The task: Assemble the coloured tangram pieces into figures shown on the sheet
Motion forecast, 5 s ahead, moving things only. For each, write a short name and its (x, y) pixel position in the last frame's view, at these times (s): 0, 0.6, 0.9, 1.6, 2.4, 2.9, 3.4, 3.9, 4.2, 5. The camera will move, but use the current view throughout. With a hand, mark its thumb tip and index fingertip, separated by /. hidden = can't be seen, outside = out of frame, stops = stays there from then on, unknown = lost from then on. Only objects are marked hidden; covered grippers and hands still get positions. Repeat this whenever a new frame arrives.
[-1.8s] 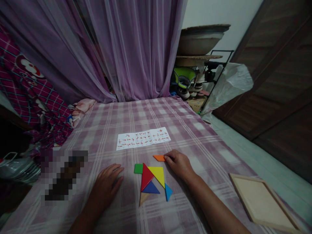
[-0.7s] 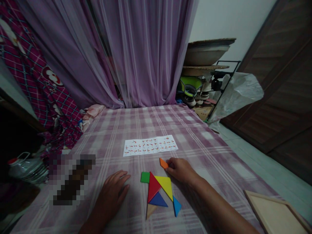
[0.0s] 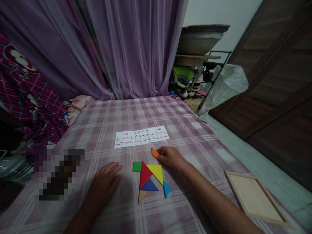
left hand: (120, 176)/(122, 167) (120, 176)/(122, 167) (120, 176)/(122, 167) (119, 176)/(122, 168) (119, 176)/(122, 168) (119, 174)/(122, 167) (117, 180)/(121, 168) (107, 204)/(110, 188) (104, 208)/(108, 191) (114, 149)/(118, 148)
right hand: (158, 157)/(157, 155) (158, 159)/(156, 156) (159, 160)/(157, 157) (160, 161)/(157, 158) (159, 161)/(157, 157) (173, 170)/(169, 166) (191, 202)/(186, 197) (195, 209)/(189, 204) (195, 210)/(189, 206) (178, 132)/(174, 133)

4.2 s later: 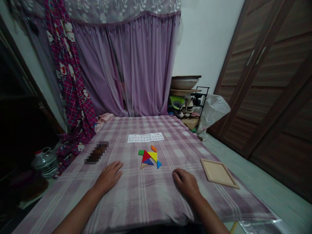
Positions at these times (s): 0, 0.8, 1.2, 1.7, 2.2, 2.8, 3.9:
left hand: (120, 171)/(122, 165) (128, 141)/(130, 142) (133, 146)/(134, 141) (134, 146)/(135, 143) (134, 146)/(138, 146) (137, 152)/(144, 152) (141, 155)/(146, 148)
right hand: (175, 173)/(173, 175) (168, 131)/(166, 134) (166, 133)/(166, 134) (162, 140)/(163, 136) (163, 138)/(163, 136) stops

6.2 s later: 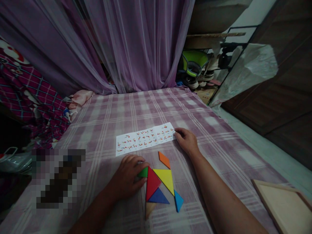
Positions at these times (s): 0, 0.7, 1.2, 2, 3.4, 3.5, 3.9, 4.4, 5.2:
left hand: (146, 179)/(149, 166) (146, 175)/(148, 163) (146, 173)/(146, 163) (147, 176)/(147, 165) (144, 222)/(154, 202) (144, 219)/(153, 203) (146, 217)/(154, 201) (148, 217)/(156, 200) (143, 176)/(145, 165)

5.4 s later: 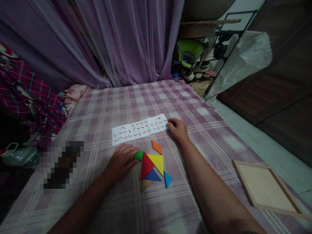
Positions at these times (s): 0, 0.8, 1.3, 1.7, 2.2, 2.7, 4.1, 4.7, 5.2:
left hand: (139, 159)/(140, 152) (139, 162)/(140, 151) (139, 161)/(140, 152) (130, 155)/(132, 148) (128, 155)/(130, 150) (138, 186)/(139, 173) (139, 187)/(144, 176) stops
right hand: (169, 123)/(166, 121) (168, 123)/(166, 122) (168, 123)/(166, 122) (168, 123)/(166, 122) (178, 126)/(175, 122) (165, 160)/(159, 158) (160, 166)/(155, 163) (161, 166)/(155, 165) (160, 168)/(154, 164)

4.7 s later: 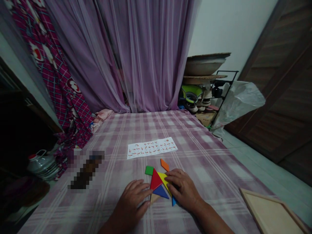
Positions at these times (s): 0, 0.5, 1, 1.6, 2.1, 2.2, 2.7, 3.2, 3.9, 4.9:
left hand: (146, 202)/(153, 191) (147, 202)/(154, 192) (147, 202)/(153, 191) (147, 202)/(153, 191) (146, 201)/(153, 191) (146, 202)/(153, 191) (145, 202)/(153, 192) (145, 201)/(153, 191) (144, 200)/(152, 189) (133, 185)/(135, 178)
right hand: (170, 183)/(164, 181) (168, 185)/(163, 180) (168, 187)/(164, 180) (168, 187)/(165, 180) (169, 189)/(165, 182) (169, 189)/(165, 182) (170, 189)/(165, 182) (169, 189)/(165, 183) (169, 189)/(165, 182) (171, 195)/(166, 182)

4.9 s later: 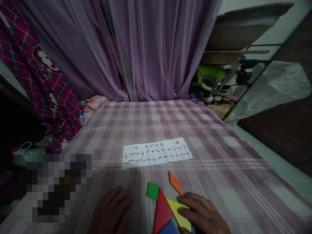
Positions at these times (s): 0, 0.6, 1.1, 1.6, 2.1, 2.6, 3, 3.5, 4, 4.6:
green square tangram piece: (153, 191) (153, 191) (154, 193) (145, 190) (128, 184) stops
large red triangle tangram piece: (163, 211) (163, 211) (163, 211) (163, 211) (160, 205) (163, 198) (164, 196) (158, 211) (167, 210) (163, 205)
large yellow triangle tangram piece: (179, 213) (179, 214) (183, 215) (187, 217) (188, 218) (188, 219) (189, 219) (188, 218) (185, 214) (187, 216)
left hand: (128, 214)/(131, 201) (127, 209)/(133, 199) (148, 200)/(157, 185) (140, 193)/(150, 183) (165, 211)/(156, 190) (153, 196)/(158, 195) (165, 202)/(160, 188) (150, 210)/(160, 202) (163, 213)/(168, 202) (154, 211)/(156, 196)
right hand: (183, 229)/(177, 211) (183, 230)/(176, 210) (188, 226)/(180, 210) (195, 228)/(185, 211) (195, 227)/(185, 211) (194, 228)/(185, 211) (193, 228)/(185, 211) (193, 227)/(184, 210) (191, 222)/(181, 207) (194, 225)/(185, 211)

